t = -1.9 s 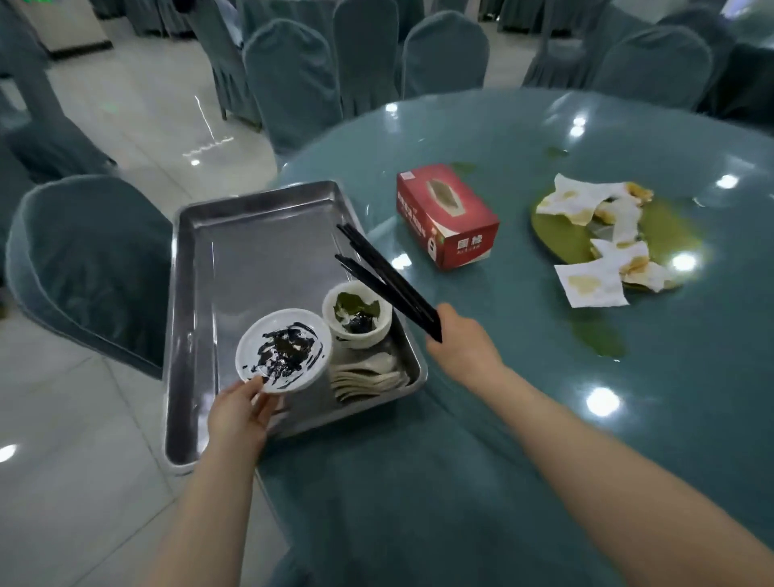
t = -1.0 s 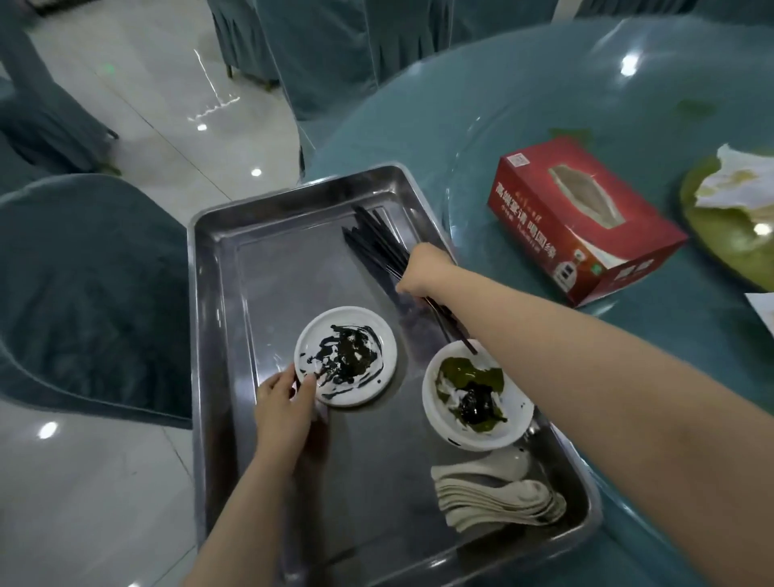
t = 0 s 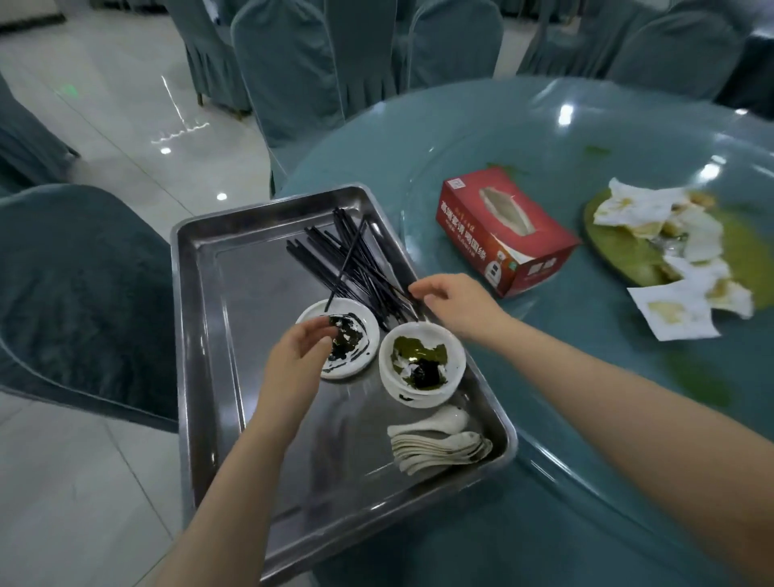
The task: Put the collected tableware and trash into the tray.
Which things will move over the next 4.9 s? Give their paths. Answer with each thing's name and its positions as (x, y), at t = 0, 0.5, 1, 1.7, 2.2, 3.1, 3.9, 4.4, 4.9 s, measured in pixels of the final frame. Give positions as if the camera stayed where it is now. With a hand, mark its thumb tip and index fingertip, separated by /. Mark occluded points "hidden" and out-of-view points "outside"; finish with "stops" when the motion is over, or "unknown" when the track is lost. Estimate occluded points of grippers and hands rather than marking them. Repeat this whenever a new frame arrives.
stack of white cups: hidden hidden outside outside outside (358, 433) stops
left hand: (327, 340)/(333, 319) (607, 422)/(623, 394) outside outside outside (386, 468)/(352, 447) (485, 455)/(450, 398) (648, 364)/(639, 308) (759, 309)/(757, 256)
right hand: (428, 297)/(406, 288) (726, 457)/(713, 441) outside outside outside (642, 512)/(645, 466) (732, 560)/(716, 504) outside outside

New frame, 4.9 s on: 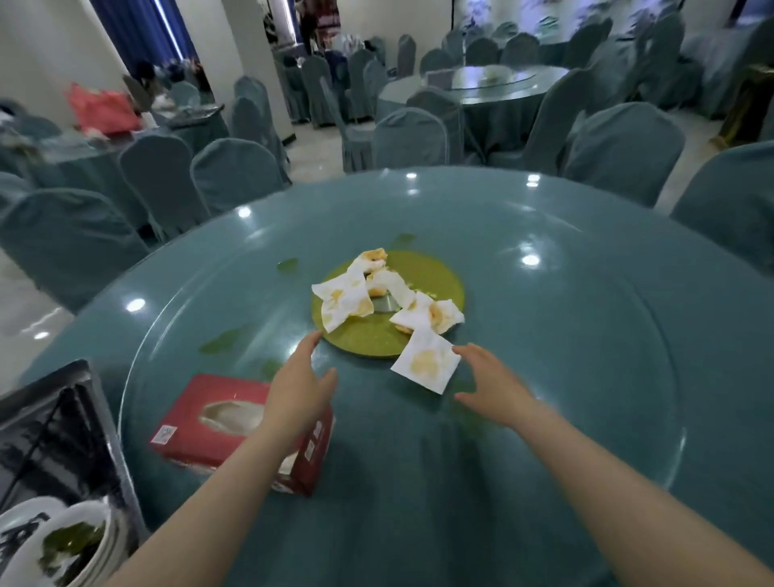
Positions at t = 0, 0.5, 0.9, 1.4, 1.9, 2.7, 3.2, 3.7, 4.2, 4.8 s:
long stained napkin bunch: (345, 294) (351, 294) (352, 293) (346, 308) (340, 331) (212, 389) outside outside outside outside
crumpled stained napkin bunch: (424, 333) (436, 325) (440, 321) (442, 316) (445, 313) (302, 342) (83, 457) (59, 502) (53, 496) (53, 496)
small orange-stained napkin scrap: (373, 258) (373, 258) (373, 258) (373, 258) (350, 283) (252, 323) (306, 325) stops
left hand: (330, 372)/(320, 328) (347, 323)/(352, 282) (382, 310)/(375, 272) (383, 290)/(377, 271) (358, 289)/(366, 292) (171, 340)/(179, 329) outside outside outside (98, 522)/(96, 471)
right hand: (453, 395)/(452, 346) (429, 348)/(411, 299) (449, 315)/(426, 311) (454, 310)/(434, 303) (451, 308)/(437, 302) (295, 332)/(276, 333) (35, 458)/(10, 459) outside/(25, 465) (226, 503)/(219, 465) (304, 524)/(292, 512)

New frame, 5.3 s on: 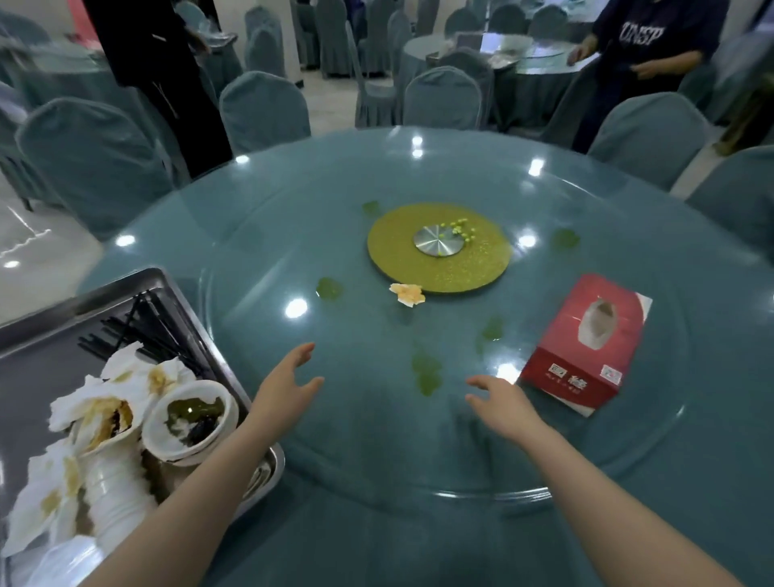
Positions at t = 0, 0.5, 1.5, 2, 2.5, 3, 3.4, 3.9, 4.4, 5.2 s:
small orange-stained napkin scrap: (408, 294) (460, 289) hidden hidden hidden hidden hidden (189, 409) stops
handful of green peas: (460, 229) (460, 229) (428, 222) (398, 230) (386, 250) (353, 284) (296, 335) (191, 432) stops
left hand: (320, 377)/(311, 341) (366, 322)/(356, 292) (358, 237)/(348, 218) (319, 248)/(311, 234) (310, 275)/(303, 262) (285, 293)/(279, 274) (151, 380)/(156, 359) (70, 458)/(73, 430) (109, 421)/(114, 397) (333, 334)/(335, 317)
right hand: (469, 396)/(468, 380) (465, 312)/(458, 297) (417, 232)/(443, 208) (383, 232)/(393, 216) (378, 245)/(382, 247) (343, 276)/(351, 281) (219, 345)/(236, 358) (163, 377)/(183, 400) (165, 356)/(166, 390) (459, 327)/(454, 324)

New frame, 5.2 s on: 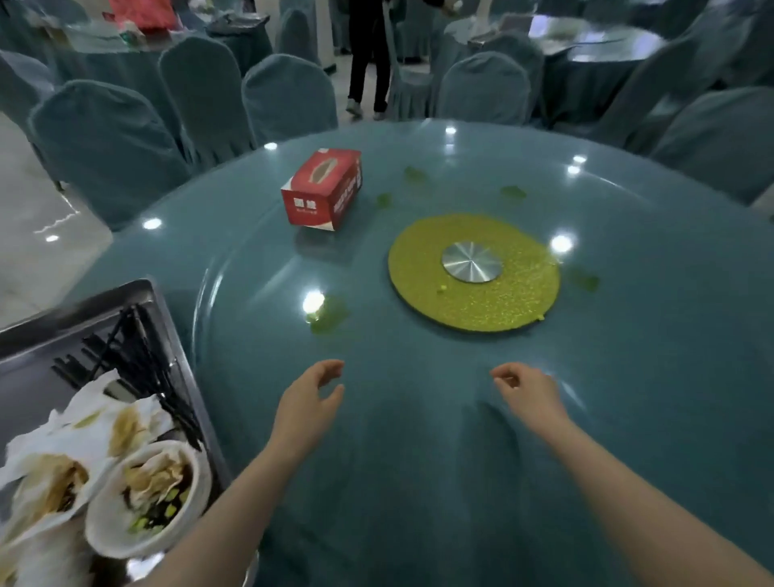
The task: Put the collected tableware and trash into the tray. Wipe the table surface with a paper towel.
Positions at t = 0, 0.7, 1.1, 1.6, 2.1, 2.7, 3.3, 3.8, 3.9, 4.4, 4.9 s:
red tissue box: (323, 186) (323, 186) (323, 186) (323, 186) (323, 186) (323, 186) (323, 186) (399, 421) (413, 427) (476, 454) (509, 461)
left hand: (338, 389)/(341, 366) (462, 306)/(473, 297) (459, 346)/(468, 346) (228, 457)/(231, 440) (53, 564)/(79, 511) (138, 578)/(155, 531) (306, 512)/(288, 460) (382, 430)/(331, 369) (396, 434)/(344, 369) (462, 477)/(403, 395) (494, 500)/(433, 406)
right hand: (496, 384)/(489, 377) (577, 337)/(564, 332) (589, 402)/(574, 394) (285, 464)/(288, 463) (282, 485)/(275, 456) (430, 558)/(422, 509) (486, 526)/(497, 486) (437, 468)/(441, 433) (458, 460)/(459, 444) (476, 442)/(476, 436) (498, 435)/(500, 437)

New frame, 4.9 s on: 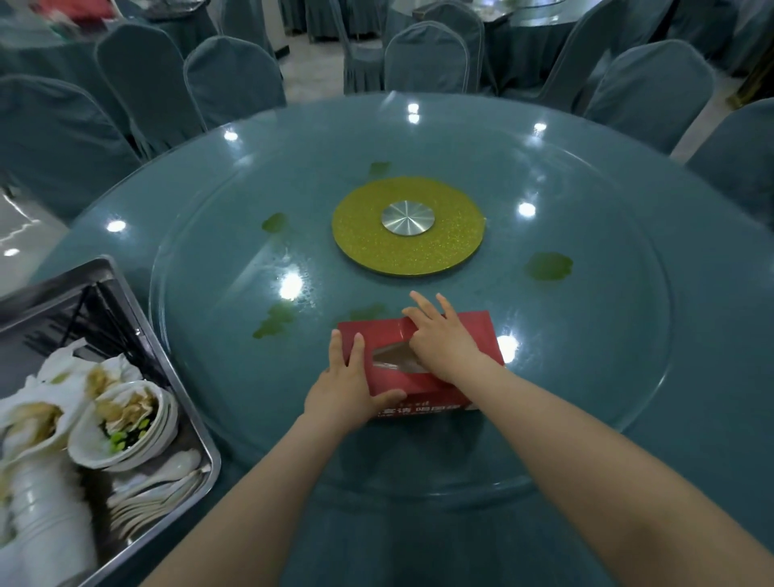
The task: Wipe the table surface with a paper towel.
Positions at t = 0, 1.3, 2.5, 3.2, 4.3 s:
red tissue box: (417, 362) (414, 363) (397, 366) (400, 317) (400, 317)
white paper towel: hidden (468, 340) (514, 344) (609, 386) (622, 334)
left hand: (405, 391)/(356, 328) (400, 391)/(353, 329) (378, 392)/(332, 316) (518, 381)/(522, 325) (501, 443)/(480, 355)
right hand: (415, 348)/(419, 351) (400, 352)/(391, 347) (573, 316)/(560, 315) (654, 354)/(657, 330) (624, 332)/(619, 312)

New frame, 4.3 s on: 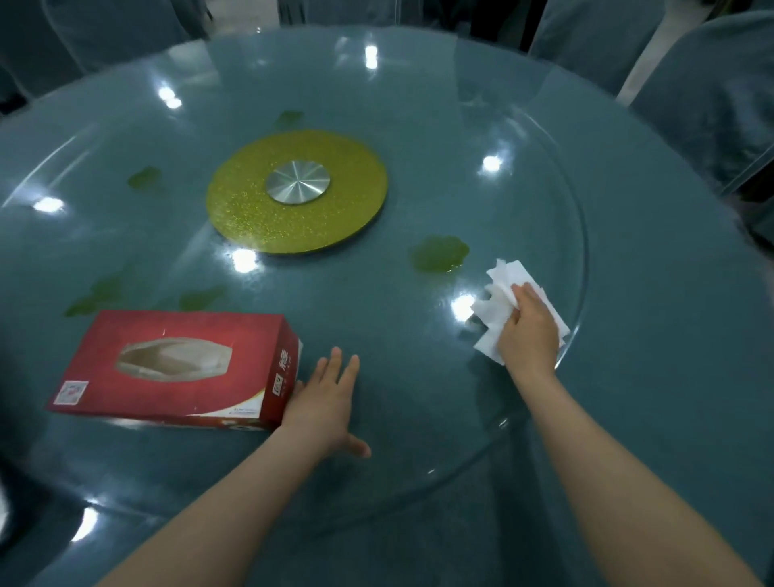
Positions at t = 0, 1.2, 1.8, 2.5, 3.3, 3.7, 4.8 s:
glass turntable with gold center: (298, 182) (298, 182) (298, 182) (298, 182) (298, 182) (295, 183) (255, 186)
red tissue box: (179, 368) (179, 368) (179, 368) (179, 368) (272, 454) (212, 315) (212, 315)
white paper towel: (518, 312) (382, 275) (388, 272) (329, 272) (441, 300) (377, 304) (322, 274)
left hand: (368, 452)/(353, 349) (340, 391)/(301, 303) (354, 382)/(308, 323) (204, 282)/(199, 251) (301, 377)/(284, 370) (199, 445)/(145, 395) (144, 445)/(142, 401)
right hand: (518, 310)/(517, 286) (371, 297)/(355, 271) (382, 295)/(376, 270) (344, 293)/(319, 265) (469, 328)/(447, 304) (414, 327)/(390, 300) (313, 287)/(318, 272)

